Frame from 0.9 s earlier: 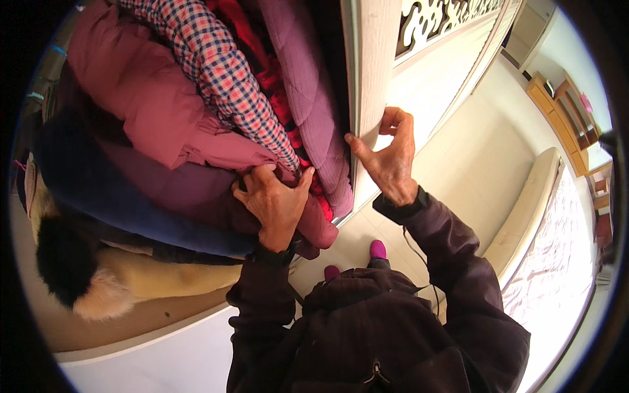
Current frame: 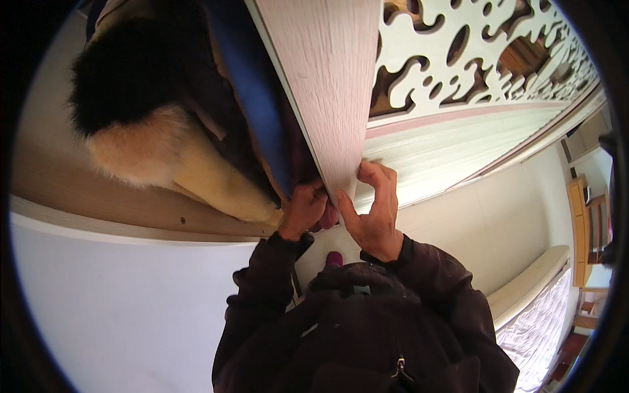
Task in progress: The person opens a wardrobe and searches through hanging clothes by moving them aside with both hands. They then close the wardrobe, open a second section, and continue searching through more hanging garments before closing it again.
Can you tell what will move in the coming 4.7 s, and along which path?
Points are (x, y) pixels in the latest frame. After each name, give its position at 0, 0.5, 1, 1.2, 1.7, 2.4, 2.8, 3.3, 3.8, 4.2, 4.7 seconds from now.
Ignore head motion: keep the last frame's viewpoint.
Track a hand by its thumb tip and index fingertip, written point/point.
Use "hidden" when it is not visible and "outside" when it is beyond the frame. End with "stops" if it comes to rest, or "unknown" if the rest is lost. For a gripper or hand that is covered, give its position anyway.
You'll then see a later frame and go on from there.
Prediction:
sliding wardrobe door with white floral cutout band: (442, 103) (424, 102) (403, 96) (392, 99) (364, 106) (364, 106) (364, 106) hidden hidden hidden hidden
left hand: (325, 192)/(331, 181) (297, 193)/(305, 187) (293, 199)/(300, 193) (306, 227)/(311, 226) (364, 246)/(363, 249) (461, 253)/(451, 257) (508, 232)/(499, 232) (534, 196)/(527, 194) (547, 191)/(543, 190) (553, 184)/(551, 185) (539, 178)/(538, 177)
right hand: (339, 192)/(361, 161) (317, 215)/(330, 176) (310, 226)/(315, 180) (312, 230)/(314, 182) (319, 276)/(311, 247) (497, 237)/(496, 238) (582, 214)/(580, 215) unknown

